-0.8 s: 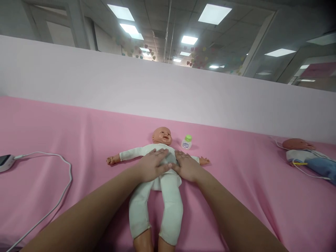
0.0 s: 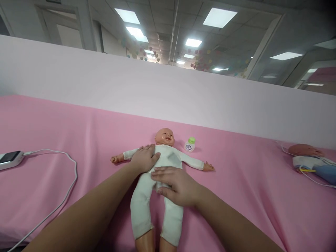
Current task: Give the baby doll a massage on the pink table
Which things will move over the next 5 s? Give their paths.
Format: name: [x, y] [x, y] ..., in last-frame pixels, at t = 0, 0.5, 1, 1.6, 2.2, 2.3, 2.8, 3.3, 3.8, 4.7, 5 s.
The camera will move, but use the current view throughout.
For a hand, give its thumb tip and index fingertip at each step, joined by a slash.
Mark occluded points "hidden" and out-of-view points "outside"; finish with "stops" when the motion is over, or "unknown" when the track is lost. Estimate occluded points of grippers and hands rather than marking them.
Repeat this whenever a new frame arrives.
left hand: [158, 153]/[154, 146] [157, 152]/[155, 146] [149, 149]/[149, 145] [129, 154]/[131, 150] [132, 148]/[127, 142] [132, 145]/[127, 139] [128, 141]/[127, 142] [126, 142]/[127, 139] [127, 144]/[127, 140] [126, 144]/[127, 140] [129, 143]/[128, 140]
right hand: [157, 191]/[149, 177] [165, 162]/[168, 148] [179, 160]/[181, 161] [200, 168]/[199, 164] [198, 157]/[201, 152] [200, 153]/[201, 151] [201, 150]/[204, 152] unknown

